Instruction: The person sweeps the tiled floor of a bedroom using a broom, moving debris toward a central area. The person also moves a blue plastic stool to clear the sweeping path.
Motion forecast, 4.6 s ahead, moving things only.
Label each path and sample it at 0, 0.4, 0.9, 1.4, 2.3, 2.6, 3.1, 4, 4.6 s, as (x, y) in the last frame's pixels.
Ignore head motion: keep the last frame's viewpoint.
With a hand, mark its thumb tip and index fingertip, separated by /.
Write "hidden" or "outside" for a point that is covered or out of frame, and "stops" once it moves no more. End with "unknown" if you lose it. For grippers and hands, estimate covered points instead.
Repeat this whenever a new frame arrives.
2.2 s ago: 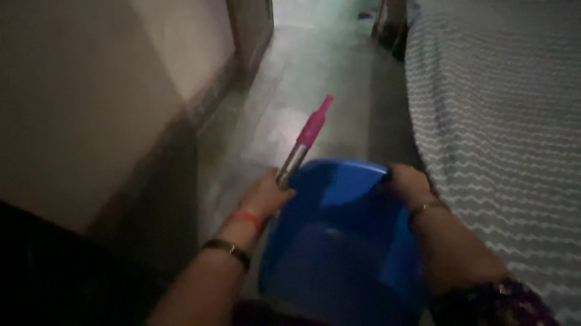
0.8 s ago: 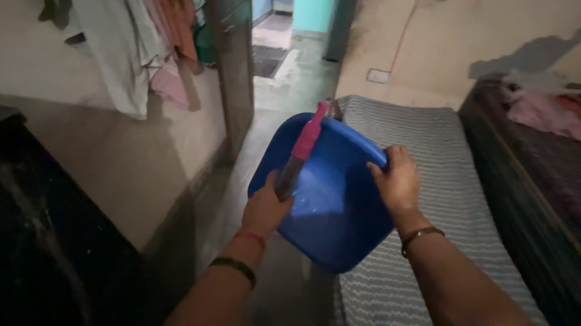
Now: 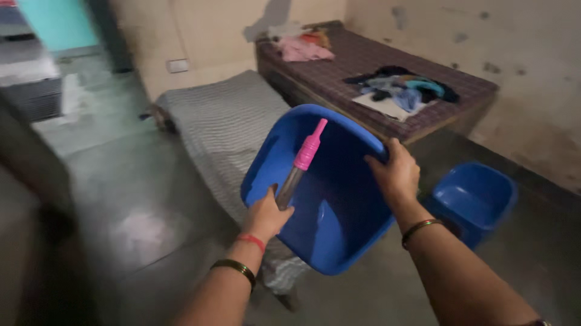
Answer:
blue plastic stool with backrest: (325, 195) (440, 237) outside outside (542, 300) (537, 301) (547, 301) (555, 302) (555, 302)
broom with pink-tipped handle: (295, 179) (399, 209) (528, 231) (568, 241) (528, 274) (519, 274) (519, 273) (518, 277) (522, 278)
left hand: (292, 208)/(274, 183) (388, 239)/(371, 205) (514, 263)/(496, 225) (546, 265)/(533, 234) (510, 280)/(512, 261) (506, 279)/(510, 261) (505, 277)/(510, 260) (504, 281)/(510, 264) (505, 284)/(511, 267)
right hand: (367, 157)/(385, 146) (506, 209)/(534, 206) outside outside outside outside outside outside (543, 263)/(543, 273)

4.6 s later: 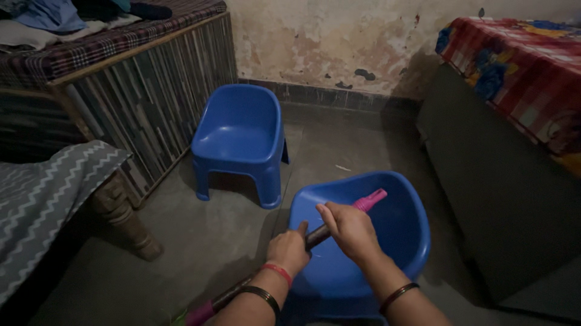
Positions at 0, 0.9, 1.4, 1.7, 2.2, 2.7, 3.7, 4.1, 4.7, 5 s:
broom with pink-tipped handle: (314, 238) (311, 235) (313, 232) (320, 220) (354, 191) (327, 220) (192, 201) (205, 197) (223, 225) (237, 268)
left hand: (305, 254)/(305, 223) (305, 250)/(303, 225) (308, 246)/(303, 223) (320, 240)/(311, 207) (341, 210)/(341, 195) (311, 241)/(303, 219) (172, 222)/(173, 202) (142, 235)/(143, 224) (152, 223)/(150, 216) (167, 245)/(160, 232)
right hand: (320, 206)/(328, 219) (322, 238)/(314, 225) (323, 231)/(321, 218) (336, 210)/(331, 200) (388, 176)/(381, 169) (388, 237)/(409, 242) (210, 231)/(219, 232) (223, 222)/(230, 212) (276, 225)/(268, 221) (311, 267)/(288, 258)

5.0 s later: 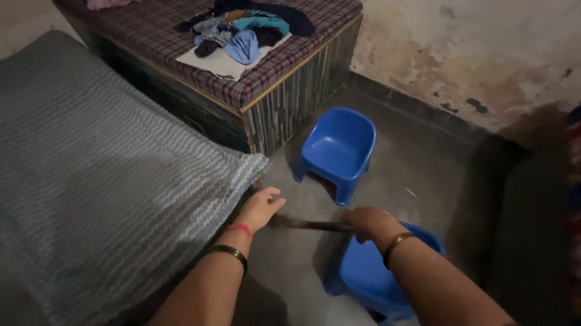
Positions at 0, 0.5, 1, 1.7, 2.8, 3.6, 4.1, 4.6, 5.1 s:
broom with pink-tipped handle: (318, 225) (336, 255) (299, 281) (240, 273) (223, 224) (203, 205) (222, 230) (179, 289) (229, 283)
left hand: (283, 201)/(278, 191) (277, 235)/(270, 222) (243, 249)/(239, 234) (164, 268)/(166, 251) (185, 204)/(191, 199) (158, 208)/(164, 202) (134, 226)/(143, 220) (140, 246)/(150, 235) (150, 271)/(162, 259)
right hand: (363, 240)/(350, 230) (386, 274)/(381, 263) (352, 309)/(348, 291) (273, 312)/(281, 306) (227, 236)/(230, 244) (217, 225)/(218, 216) (242, 259)/(246, 249) (222, 308)/(221, 282) (258, 317)/(269, 315)

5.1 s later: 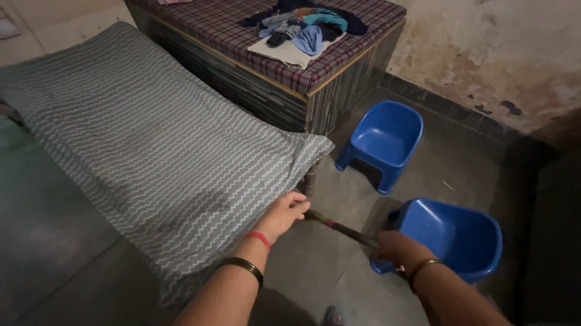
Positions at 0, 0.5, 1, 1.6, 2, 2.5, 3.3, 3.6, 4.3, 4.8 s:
broom with pink-tipped handle: (345, 231) (357, 243) (341, 259) (356, 264) (334, 300) (322, 322) outside outside outside outside
left hand: (309, 204)/(306, 199) (331, 212)/(325, 205) (312, 209)/(310, 205) (302, 236)/(296, 228) (301, 259)/(295, 250) (281, 299)/(276, 284) outside outside outside outside
right hand: (380, 255)/(386, 256) (401, 267)/(405, 268) (401, 274)/(395, 264) (415, 271)/(411, 266) (395, 307)/(385, 293) outside/(384, 319) outside outside outside outside

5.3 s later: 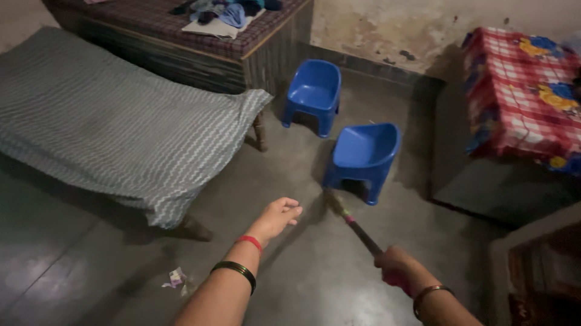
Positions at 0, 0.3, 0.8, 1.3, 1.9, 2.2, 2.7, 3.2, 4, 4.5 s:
broom with pink-tipped handle: (358, 230) (391, 235) (355, 244) (327, 239) (277, 253) (267, 249) (242, 247) (268, 251) (248, 249) (232, 255)
left hand: (299, 209)/(296, 205) (318, 207)/(314, 203) (323, 211)/(316, 207) (290, 220)/(284, 215) (233, 218)/(230, 214) (206, 230)/(205, 223) (193, 235)/(190, 230) (207, 228)/(203, 223) (201, 235)/(198, 230) (191, 237)/(189, 231)
right hand: (379, 269)/(384, 270) (407, 268)/(413, 269) (405, 271)/(398, 259) (377, 257)/(373, 250) (329, 258)/(326, 248) (314, 253)/(313, 246) (298, 242)/(291, 234) (322, 210)/(309, 207) (304, 216)/(294, 215) (295, 226)/(286, 224)

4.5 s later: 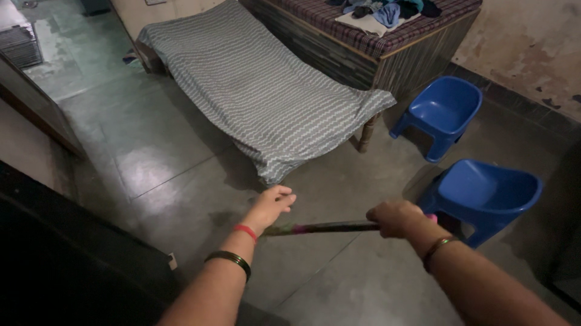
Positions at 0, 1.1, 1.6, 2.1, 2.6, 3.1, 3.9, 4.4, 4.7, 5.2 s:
broom with pink-tipped handle: (318, 228) (294, 250) (288, 232) (260, 253) (262, 228) (262, 232) (266, 220) (247, 201) (252, 199) (221, 216)
left hand: (294, 196)/(291, 192) (266, 194)/(263, 191) (251, 191)/(250, 188) (221, 190)/(224, 187) (211, 194)/(215, 190) (213, 203)/(215, 198) (249, 200)/(245, 197) (267, 209)/(272, 220) (255, 213)/(259, 220) (192, 232)/(189, 230)
right hand: (387, 230)/(377, 225) (354, 231)/(346, 229) (343, 221)/(336, 218) (303, 240)/(298, 235) (302, 232)/(299, 226) (297, 242)/(298, 238) (289, 239)/(300, 246) (240, 233)/(249, 229) (256, 217)/(255, 218) (304, 212)/(306, 212)

